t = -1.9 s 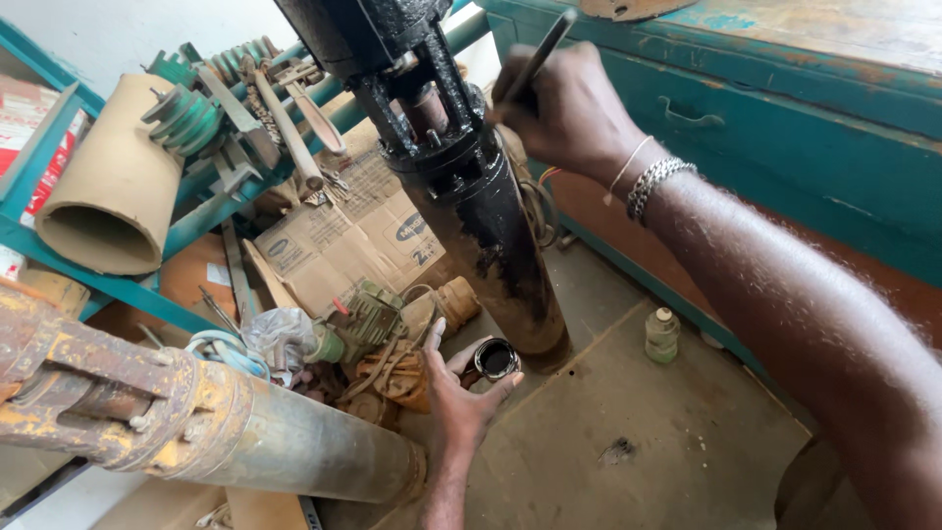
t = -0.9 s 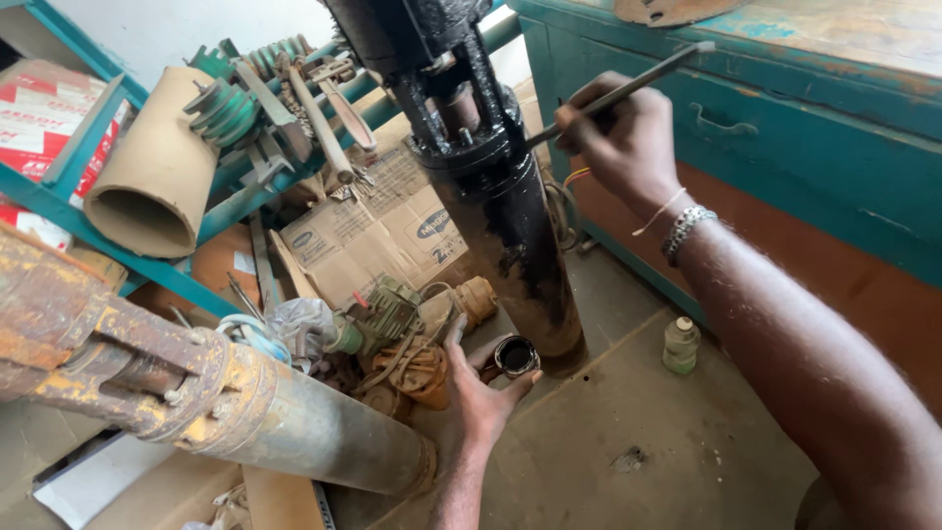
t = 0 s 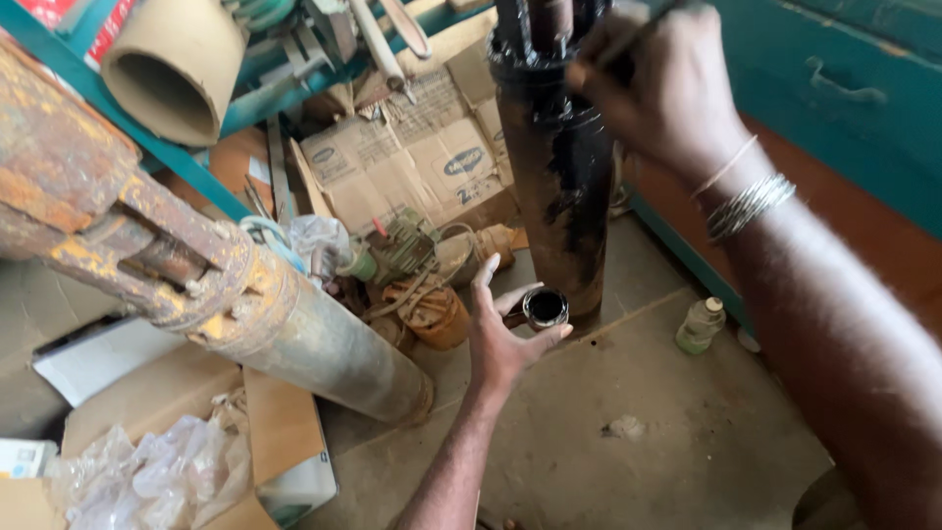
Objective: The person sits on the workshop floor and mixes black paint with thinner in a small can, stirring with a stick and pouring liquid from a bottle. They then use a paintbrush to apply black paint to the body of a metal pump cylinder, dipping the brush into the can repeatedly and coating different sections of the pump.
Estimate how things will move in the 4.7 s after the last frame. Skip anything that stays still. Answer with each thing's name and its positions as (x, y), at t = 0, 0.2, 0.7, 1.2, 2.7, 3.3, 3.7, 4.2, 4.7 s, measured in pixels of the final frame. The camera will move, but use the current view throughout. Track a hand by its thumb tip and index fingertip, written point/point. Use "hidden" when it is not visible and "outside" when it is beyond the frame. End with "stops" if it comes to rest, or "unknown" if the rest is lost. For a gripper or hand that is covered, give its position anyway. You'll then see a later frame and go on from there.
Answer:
paintbrush: (626, 41) (574, 44) hidden hidden (684, 218) (619, 220) (641, 208) (640, 208) (649, 238)
small can of black paint: (543, 308) (547, 309) (544, 311) (545, 311) (561, 312) (566, 312) stops
left hand: (568, 326)/(494, 256) (571, 327)/(501, 257) (570, 329)/(497, 259) (570, 329)/(497, 260) (585, 330)/(509, 260) (592, 334)/(514, 256) (590, 331)/(516, 255) (590, 333)/(517, 255) (593, 324)/(516, 251)
right hand: (572, 86)/(588, 77) (555, 90)/(564, 69) (555, 88)/(565, 60) (589, 112)/(598, 94) (623, 255)/(639, 246) (581, 266)/(597, 252) (596, 242)/(620, 242) (595, 240)/(622, 240) (653, 215)/(652, 241)

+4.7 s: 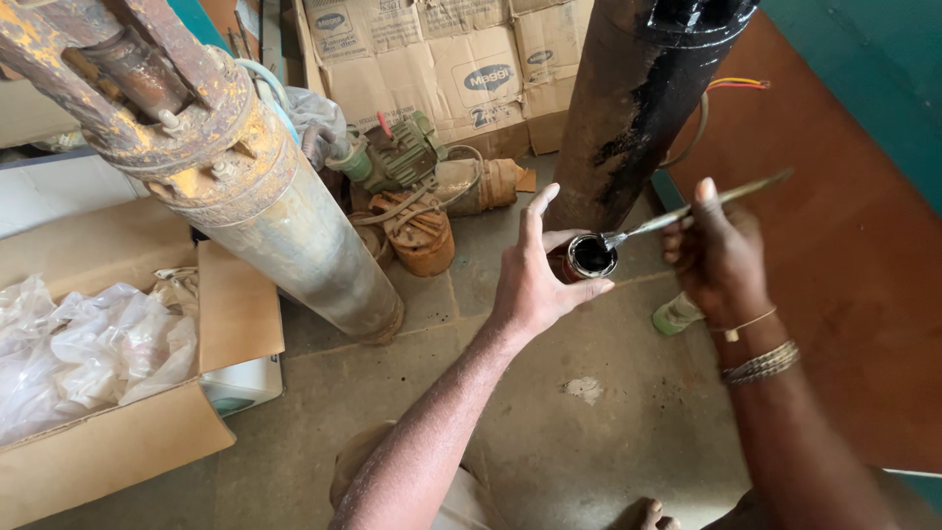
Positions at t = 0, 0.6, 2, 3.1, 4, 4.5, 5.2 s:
paintbrush: (692, 209) (735, 183) (662, 248) (724, 238) (790, 258) (800, 256) (765, 239)
small can of black paint: (589, 258) (579, 244) (564, 246) (576, 259) (587, 309) (598, 330) (603, 320)
left hand: (610, 283)/(553, 185) (600, 268)/(539, 174) (588, 268)/(521, 176) (595, 284)/(539, 190) (600, 321)/(561, 269) (608, 342)/(588, 301) (543, 283)/(496, 274)
right hand: (707, 185)/(692, 213) (748, 183)/(739, 186) (640, 222)/(641, 212) (678, 198)/(691, 198) (815, 257)/(799, 261) (832, 256)/(812, 261) (777, 238)/(766, 236)

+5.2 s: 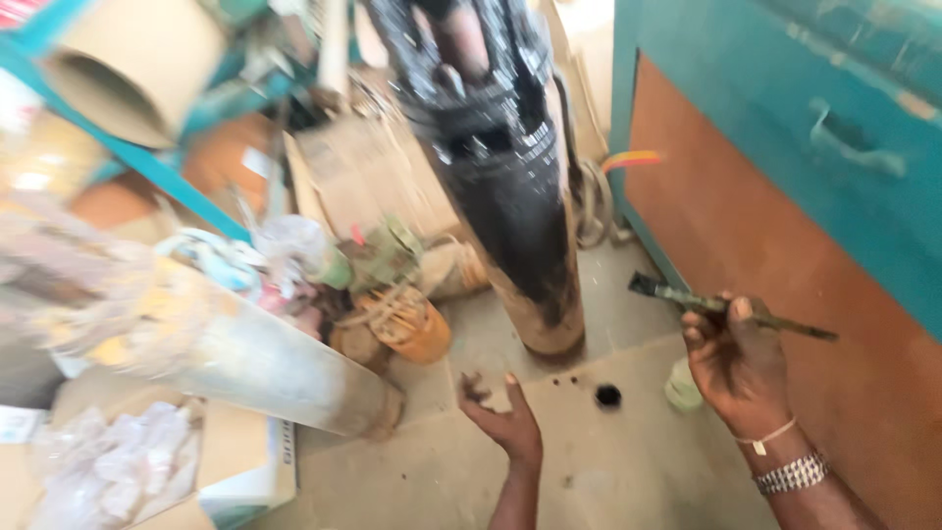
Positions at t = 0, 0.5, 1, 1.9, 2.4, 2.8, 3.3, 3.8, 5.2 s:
paintbrush: (729, 308) (720, 290) (710, 315) (536, 295) (520, 266) (501, 274) (610, 271) (660, 247) (701, 197)
left hand: (513, 372)/(465, 367) (375, 216)/(305, 164) (475, 414)/(458, 329) outside/(493, 490) outside/(500, 495) outside/(503, 501) outside/(499, 498) outside/(496, 493) outside/(500, 474)
right hand: (741, 305)/(730, 304) (730, 282)/(714, 282) (702, 305)/(689, 299) (518, 287)/(507, 273) (498, 268)/(499, 252) (487, 272)/(480, 260) (580, 276)/(567, 274) (619, 237)/(609, 226) (656, 185)/(650, 164)

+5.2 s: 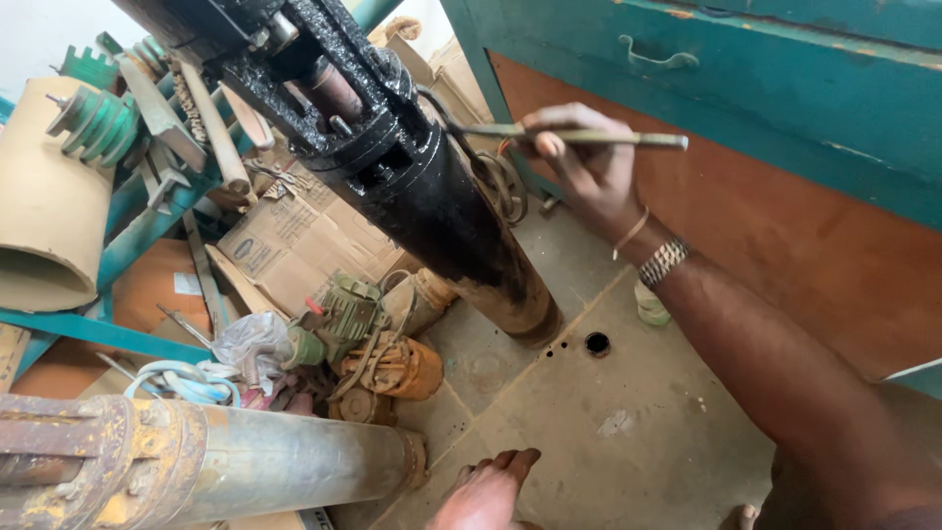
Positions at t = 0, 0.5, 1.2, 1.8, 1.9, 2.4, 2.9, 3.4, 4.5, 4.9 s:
paintbrush: (567, 135) (533, 74) (538, 158) (573, 229) (579, 194) (578, 206) (585, 260) (596, 305) (619, 336) (628, 335)
left hand: outside/(532, 450) outside/(532, 450) outside/(528, 452) outside/(532, 456) outside/(534, 456) (530, 519)/(540, 449) outside/(542, 456) outside/(548, 462) outside/(553, 492) outside/(565, 495)
right hand: (530, 140)/(520, 128) (496, 72)/(488, 62) (495, 140)/(489, 129) (547, 221)/(540, 216) (541, 194)/(535, 192) (549, 205)/(542, 203) (557, 255)/(552, 250) (582, 306)/(580, 298) (605, 332)/(609, 332) (614, 329)/(618, 330)

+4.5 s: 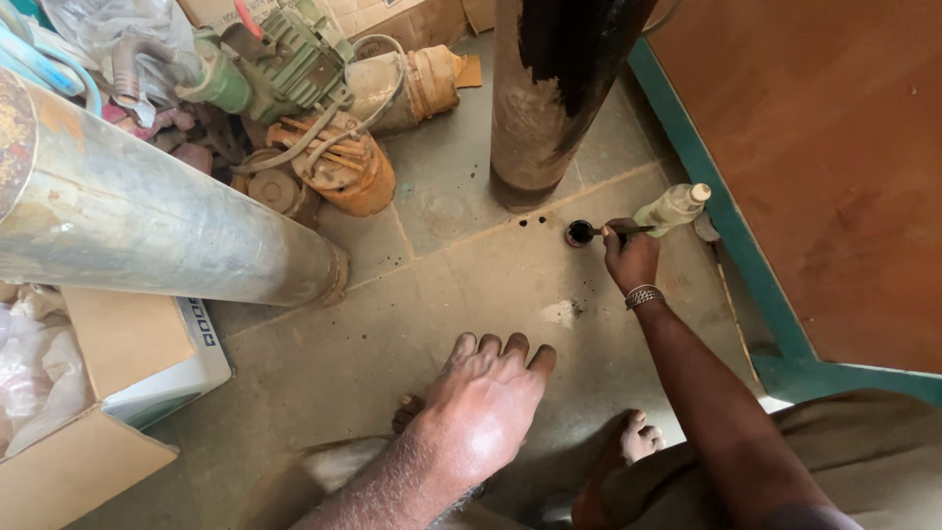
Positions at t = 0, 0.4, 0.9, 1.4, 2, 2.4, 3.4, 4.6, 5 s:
paintbrush: (615, 231) (622, 234) (640, 258) (634, 258) (629, 264) (635, 214) (656, 172) (779, 99) (756, 68)
left hand: (509, 409)/(531, 370) (516, 408)/(537, 374) (529, 409)/(548, 376) (528, 409)/(548, 375) (519, 413)/(545, 372) (516, 432)/(536, 376) (520, 426)/(547, 374) (514, 438)/(541, 366) (507, 439)/(543, 359)
right hand: (603, 222)/(605, 223) (613, 222)/(612, 225) (643, 240)/(635, 246) (631, 240)/(627, 243) (639, 244)/(625, 252) (653, 208)/(638, 209) (633, 162)/(633, 155) (707, 79)/(703, 89) (707, 62)/(703, 68)

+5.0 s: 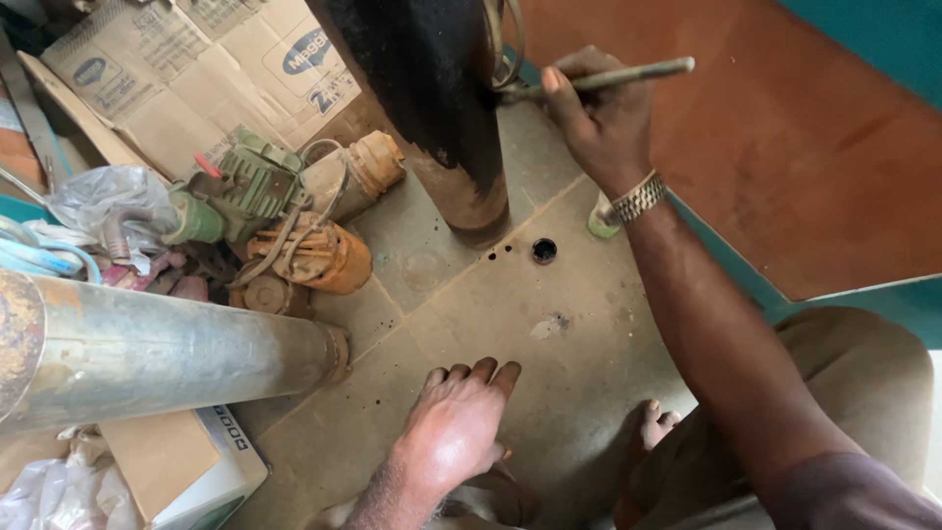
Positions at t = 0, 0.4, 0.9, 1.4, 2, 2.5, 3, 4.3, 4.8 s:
paintbrush: (593, 81) (545, 162) (540, 189) (530, 203) (571, 159) (521, 209) (535, 225) (517, 164) (541, 155)
left hand: (498, 456)/(510, 373) (503, 454)/(514, 369) (507, 452)/(513, 378) (509, 449)/(511, 378) (506, 448)/(508, 380) (508, 449)/(510, 378) (509, 442)/(515, 368) (515, 433)/(515, 357) (511, 441)/(511, 369)
right hand: (552, 90)/(556, 93) (525, 158)/(529, 157) (516, 184)/(523, 183) (517, 197)/(522, 197) (532, 156)/(533, 156) (501, 202)/(507, 199) (510, 206)/(515, 202) (477, 175)/(496, 158) (477, 152)/(496, 137)

